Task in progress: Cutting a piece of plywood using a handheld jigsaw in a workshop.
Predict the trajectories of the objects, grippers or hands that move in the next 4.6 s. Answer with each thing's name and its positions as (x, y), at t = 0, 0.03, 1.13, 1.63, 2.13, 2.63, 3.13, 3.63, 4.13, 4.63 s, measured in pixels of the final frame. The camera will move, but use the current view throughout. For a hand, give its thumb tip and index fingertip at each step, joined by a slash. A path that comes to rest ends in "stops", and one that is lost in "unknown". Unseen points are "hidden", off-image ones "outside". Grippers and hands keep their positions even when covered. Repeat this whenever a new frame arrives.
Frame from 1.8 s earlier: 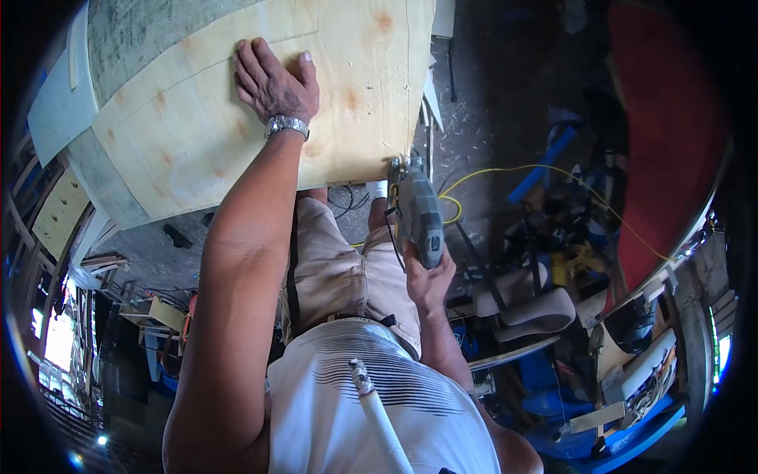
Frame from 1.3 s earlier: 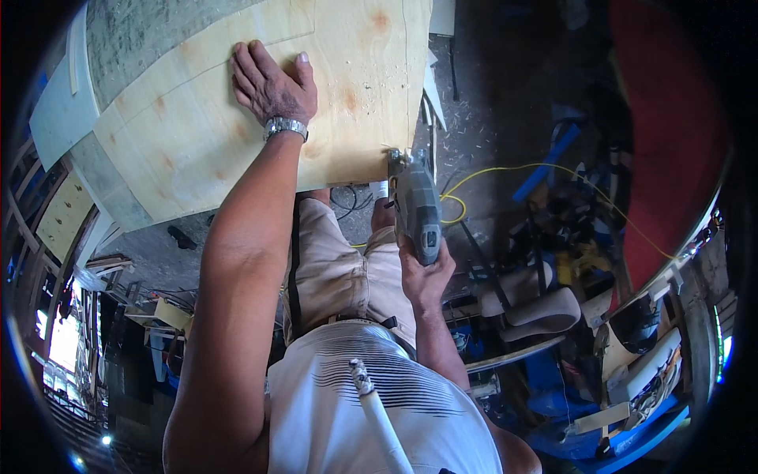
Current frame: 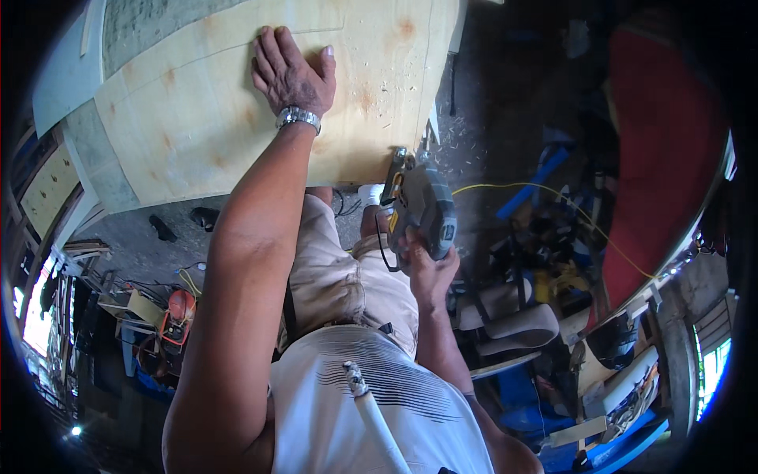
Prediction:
left hand: (328, 50)/(283, 28) (328, 50)/(283, 28) (327, 23)/outside (319, 27)/outside (318, 27)/outside (320, 27)/outside (326, 24)/outside stops
right hand: (411, 236)/(416, 234) (411, 235)/(416, 232) (409, 228)/(417, 224) (411, 226)/(419, 224) (414, 223)/(420, 223) (417, 220)/(420, 223) (413, 220)/(421, 217) (410, 221)/(418, 217) stops

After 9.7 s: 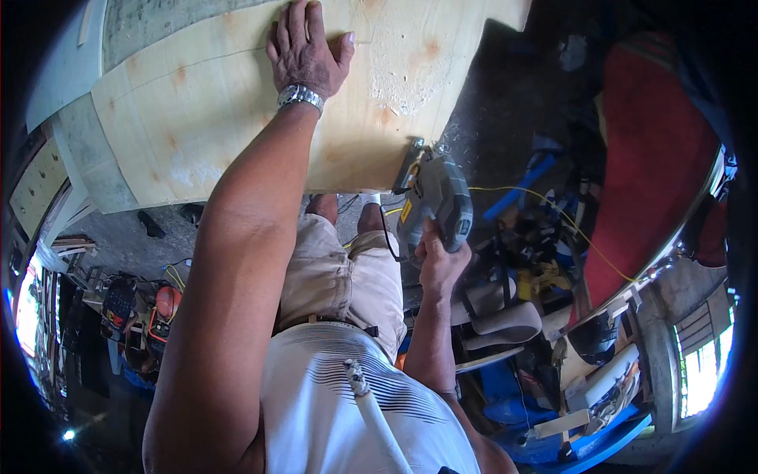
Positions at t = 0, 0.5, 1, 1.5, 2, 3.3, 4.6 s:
grey handheld jigsaw: (436, 196) (435, 195) (439, 191) (441, 188) (441, 182) (445, 175) (449, 167)
right hand: (429, 222)/(428, 231) (430, 221)/(428, 227) (431, 217)/(430, 225) (434, 214)/(433, 222) (436, 211)/(435, 219) (440, 202)/(438, 213) (442, 192)/(440, 202)

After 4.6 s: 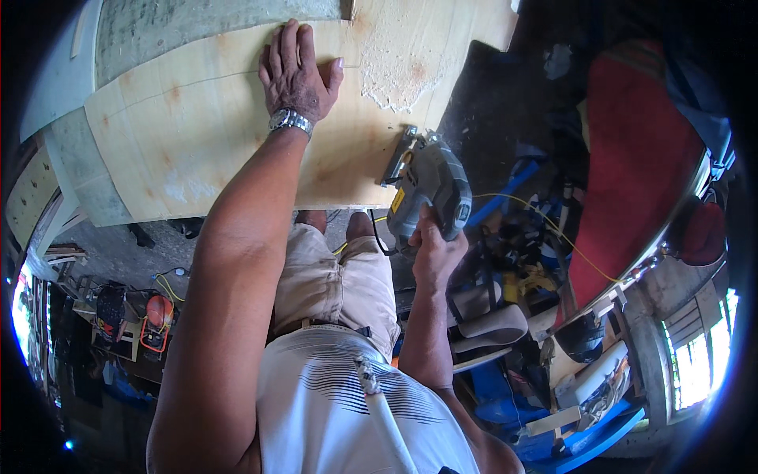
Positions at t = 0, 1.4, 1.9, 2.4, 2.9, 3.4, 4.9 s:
grey handheld jigsaw: (432, 185) (437, 172) (438, 169) (439, 166) (441, 161) (442, 157) (445, 145)
right hand: (425, 209)/(423, 218) (432, 199)/(430, 208) (433, 195)/(432, 203) (435, 190)/(434, 202) (437, 188)/(436, 196) (438, 184)/(436, 192) (442, 174)/(440, 183)

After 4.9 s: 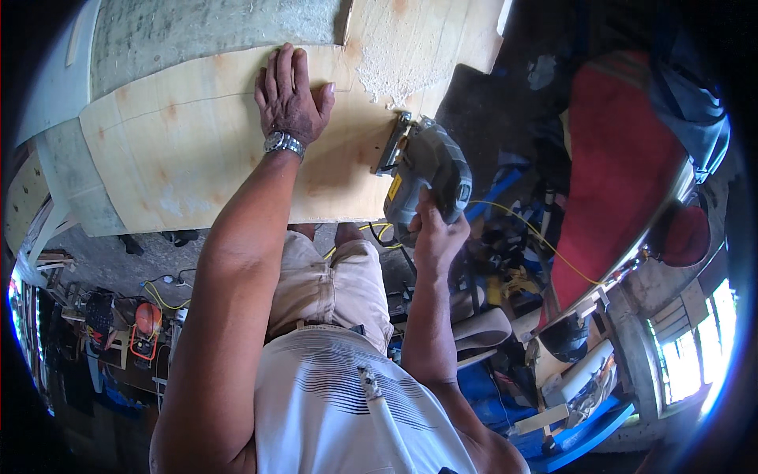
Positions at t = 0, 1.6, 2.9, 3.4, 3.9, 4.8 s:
grey handheld jigsaw: (428, 166) (412, 206) (409, 213) (401, 230) (394, 240) (407, 217)
pale plywood sheet: (311, 134) (318, 134) (313, 155) (306, 156) (301, 152) (309, 155)
left hand: (328, 86)/(301, 51) (342, 78)/(330, 57) (311, 73)/(282, 48) (307, 70)/(279, 47) (301, 67)/(274, 44) (306, 73)/(277, 47)
right hand: (424, 193)/(423, 201) (413, 201)/(409, 207) (402, 240)/(402, 239) (388, 256)/(390, 259) (378, 271)/(381, 272) (394, 249)/(399, 242)

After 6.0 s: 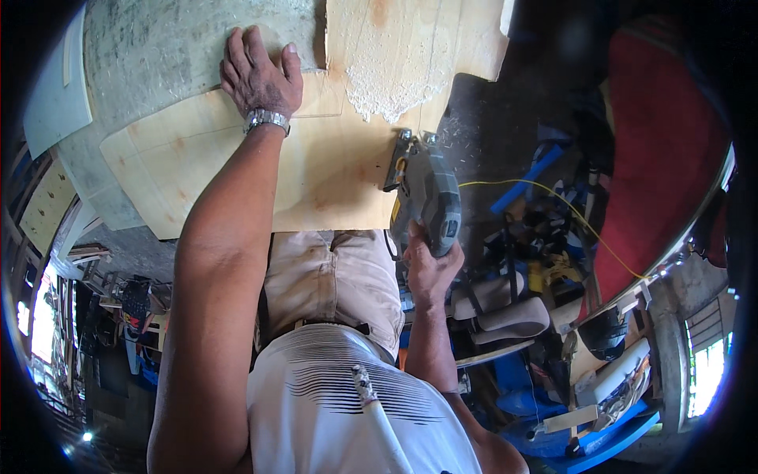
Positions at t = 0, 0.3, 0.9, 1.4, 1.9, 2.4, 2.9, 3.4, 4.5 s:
grey handheld jigsaw: (426, 191) (428, 190) (429, 188) (428, 187) (429, 184) (429, 183) (428, 180) (429, 178) (430, 172)
right hand: (414, 227)/(417, 229) (413, 227)/(418, 227) (414, 223)/(420, 222) (417, 221)/(420, 220) (418, 218)/(420, 218) (416, 215)/(418, 217) (416, 215)/(419, 214) (417, 213)/(420, 212) (419, 206)/(422, 205)

